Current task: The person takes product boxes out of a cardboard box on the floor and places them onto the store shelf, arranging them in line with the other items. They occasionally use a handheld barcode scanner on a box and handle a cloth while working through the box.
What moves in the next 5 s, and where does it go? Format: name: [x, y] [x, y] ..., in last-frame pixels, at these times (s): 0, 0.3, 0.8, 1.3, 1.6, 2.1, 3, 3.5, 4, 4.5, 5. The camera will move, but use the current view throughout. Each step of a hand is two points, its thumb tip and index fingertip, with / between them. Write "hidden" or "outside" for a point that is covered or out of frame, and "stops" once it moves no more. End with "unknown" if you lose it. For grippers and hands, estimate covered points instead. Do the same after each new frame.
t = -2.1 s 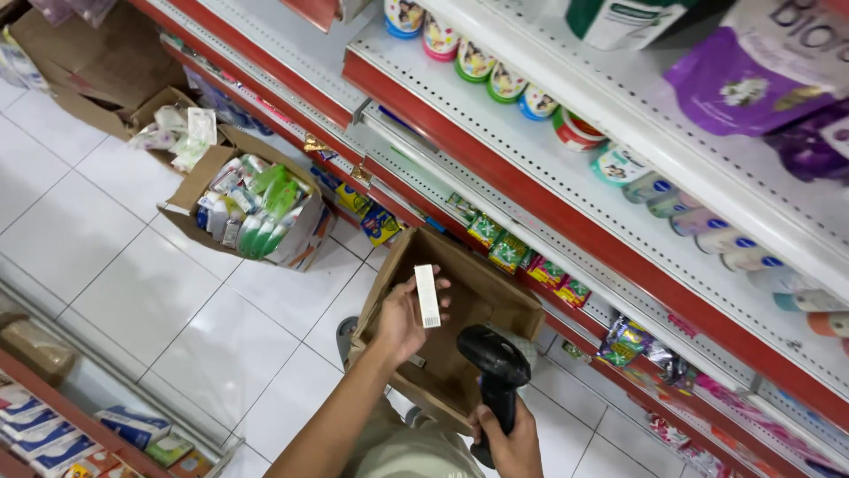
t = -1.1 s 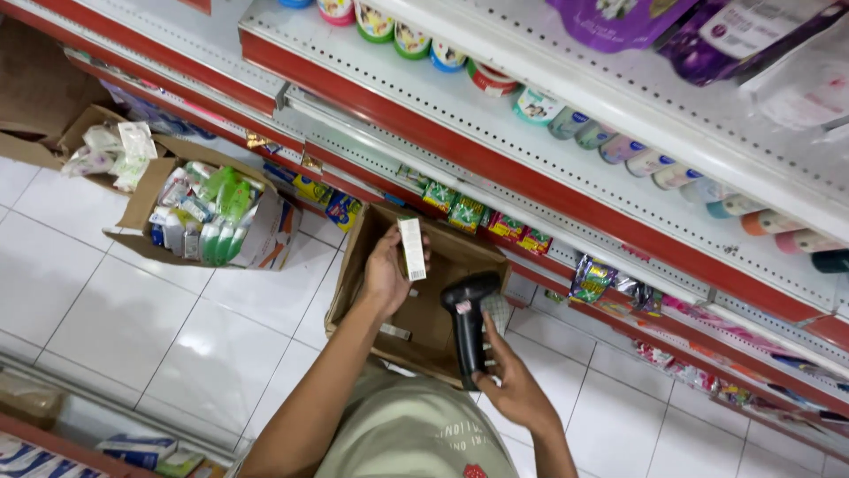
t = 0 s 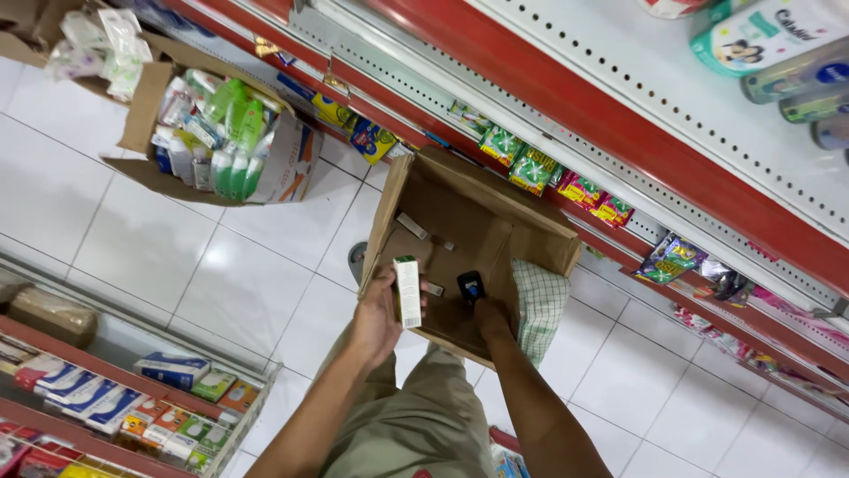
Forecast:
small white and green product box: [407, 292] [483, 310] outside hidden hidden hidden hidden hidden hidden hidden hidden
left hand: [391, 274]/[418, 265] [466, 289]/[501, 275] outside unknown
right hand: [472, 311]/[480, 306] [496, 312]/[491, 298] [796, 475]/outside unknown

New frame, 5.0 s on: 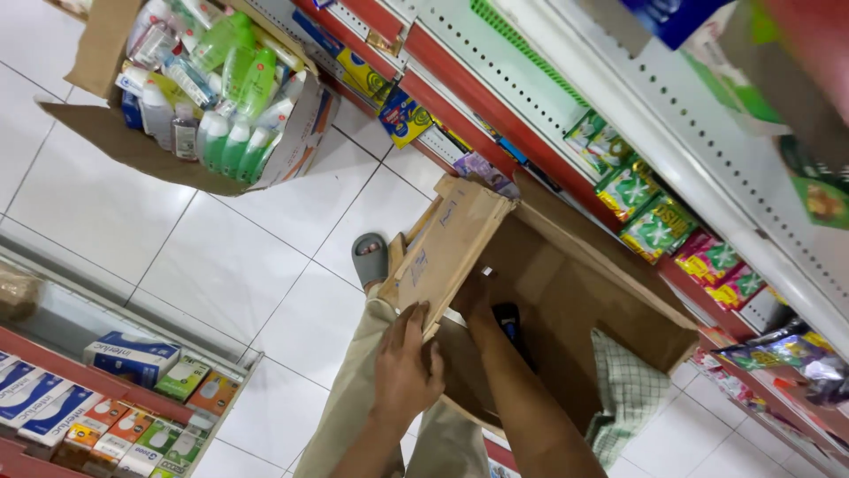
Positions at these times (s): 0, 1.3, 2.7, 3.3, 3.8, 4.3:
small white and green product box: hidden outside hidden [617, 458] [535, 401] [502, 417]
green checked cloth: [626, 394] [617, 418] outside [630, 442] [624, 405] [624, 405]
left hand: [432, 347]/[421, 302] outside outside [619, 444]/[616, 405] [524, 394]/[521, 359] [485, 408]/[486, 361]
right hand: [441, 288]/[450, 270] [671, 448]/[638, 415] outside outside [559, 445]/[569, 422] [485, 348]/[488, 337]

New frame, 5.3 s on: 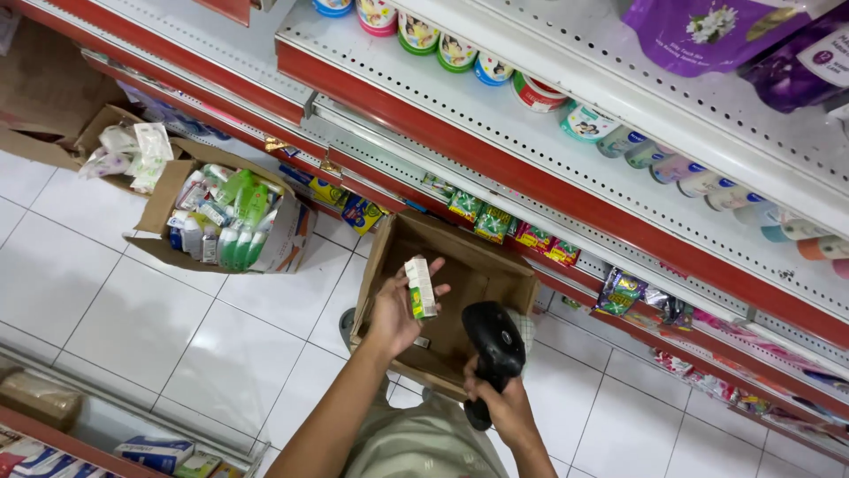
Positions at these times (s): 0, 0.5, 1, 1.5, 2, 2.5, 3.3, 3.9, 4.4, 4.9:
small white and green product box: [421, 287] [430, 292] [419, 289] [368, 306] [344, 327] [416, 306] outside outside outside outside
black handheld barcode scanner: [492, 352] [467, 375] [462, 373] [450, 317] [457, 334] [457, 315] hidden hidden hidden hidden
left hand: [407, 276]/[419, 256] [420, 262]/[441, 260] [409, 261]/[430, 258] [357, 296]/[374, 274] [338, 318]/[351, 299] [410, 295]/[416, 275] outside unknown
right hand: [473, 380]/[471, 369] [450, 417]/[452, 418] [446, 407]/[448, 405] [449, 330]/[460, 318] [470, 354]/[470, 352] [439, 338]/[433, 330] outside outside outside outside

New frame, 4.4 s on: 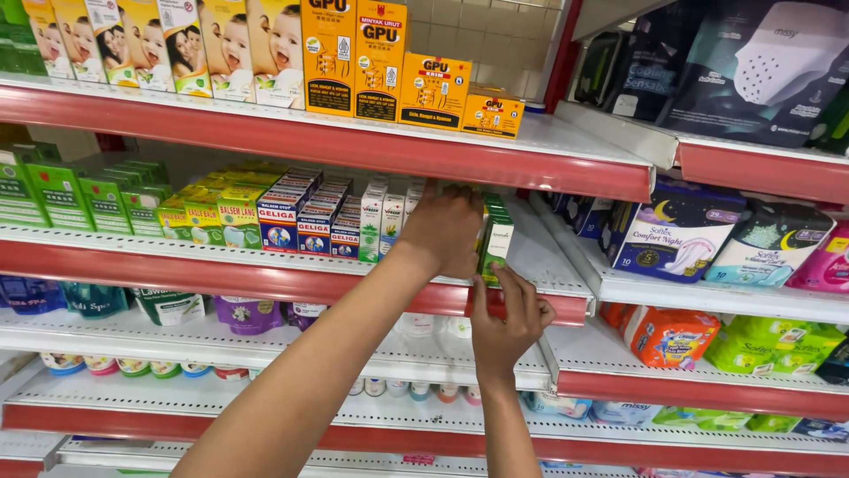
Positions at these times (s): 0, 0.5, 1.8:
right hand: [477, 277]/[495, 267] [469, 285]/[489, 272] [506, 257]/[514, 233]

